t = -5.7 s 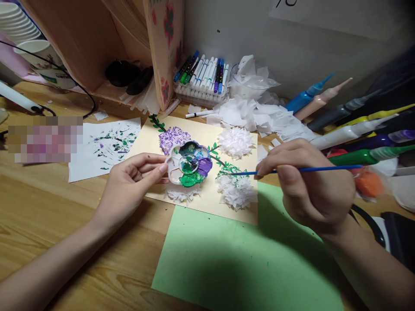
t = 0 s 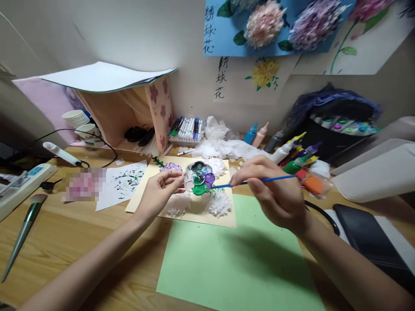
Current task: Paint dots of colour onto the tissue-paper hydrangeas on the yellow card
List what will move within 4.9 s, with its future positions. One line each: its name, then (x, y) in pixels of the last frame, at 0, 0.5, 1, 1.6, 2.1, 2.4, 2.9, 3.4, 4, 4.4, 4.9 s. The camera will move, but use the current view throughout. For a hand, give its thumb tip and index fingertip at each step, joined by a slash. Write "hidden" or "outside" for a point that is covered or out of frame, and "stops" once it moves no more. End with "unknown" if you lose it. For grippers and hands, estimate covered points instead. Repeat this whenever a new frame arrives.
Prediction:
blue paintbrush: (254, 181) (387, 188) (326, 196) (252, 190) (257, 196) (257, 195) (256, 197) stops
flower-shaped paint palette: (199, 178) (246, 180) (254, 183) stops
left hand: (187, 176)/(184, 176) (241, 172)/(235, 173) (247, 172)/(245, 176) (244, 276)/(249, 235) (240, 265)/(247, 235) (240, 265)/(248, 237) (239, 262)/(247, 237) stops
right hand: (244, 181)/(232, 185) outside/(358, 182) (348, 194)/(320, 192) (258, 189)/(254, 189) (258, 196)/(254, 196) (258, 196)/(255, 196) (255, 196)/(251, 197) (254, 198)/(249, 197) (253, 198)/(246, 197) stops

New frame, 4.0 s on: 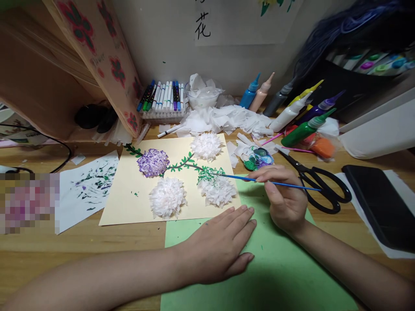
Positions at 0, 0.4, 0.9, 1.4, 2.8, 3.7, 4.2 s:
blue paintbrush: (270, 182) (265, 182) (267, 183) (330, 172) (267, 192) (265, 194) hidden
right hand: (264, 183)/(256, 183) (263, 184)/(256, 184) (263, 184)/(256, 184) (327, 167)/(307, 170) (266, 194)/(253, 192) (262, 197)/(250, 195) unknown

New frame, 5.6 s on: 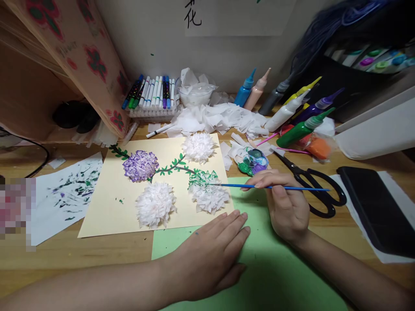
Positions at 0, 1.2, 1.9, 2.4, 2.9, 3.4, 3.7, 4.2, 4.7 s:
blue paintbrush: (267, 187) (321, 166) (278, 183) (273, 181) (268, 178) (271, 179) (273, 180) (278, 181) (272, 182)
right hand: (276, 186)/(259, 188) (322, 160)/(297, 167) (287, 181)/(271, 185) (282, 180)/(266, 184) (278, 176)/(263, 178) (283, 176)/(268, 179) (287, 177)/(271, 181) (284, 179)/(274, 179) (273, 181)/(263, 181)

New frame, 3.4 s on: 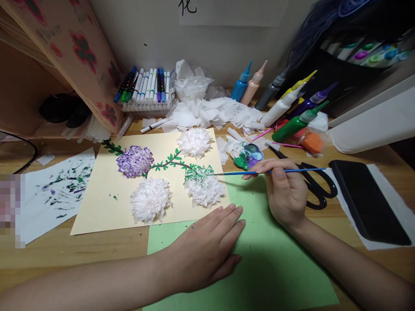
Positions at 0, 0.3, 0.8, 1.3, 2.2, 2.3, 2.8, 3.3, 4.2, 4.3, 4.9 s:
blue paintbrush: (266, 172) (268, 173) (272, 174) (266, 175) (310, 163) (315, 164) (284, 180) (274, 176) (270, 167) (267, 167) (311, 158)
right hand: (277, 169)/(262, 172) (281, 170)/(265, 174) (278, 172)/(268, 172) (268, 174)/(257, 175) (307, 157)/(294, 164) (308, 157)/(294, 164) (288, 180)/(275, 184) (281, 174)/(271, 178) (279, 160)/(270, 165) (276, 160)/(267, 165) (314, 152)/(297, 158)

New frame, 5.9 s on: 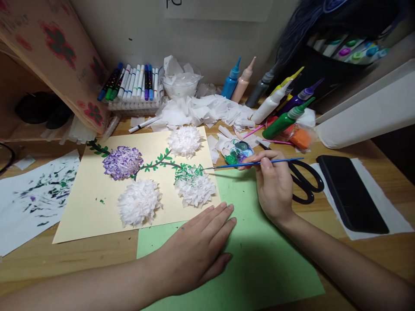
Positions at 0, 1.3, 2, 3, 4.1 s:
blue paintbrush: (254, 163) (291, 157) (262, 170) (259, 166) (301, 158)
right hand: (263, 159)/(256, 160) (291, 155)/(282, 157) (273, 167)/(264, 170) (268, 163)/(259, 166) (299, 154)/(289, 158)

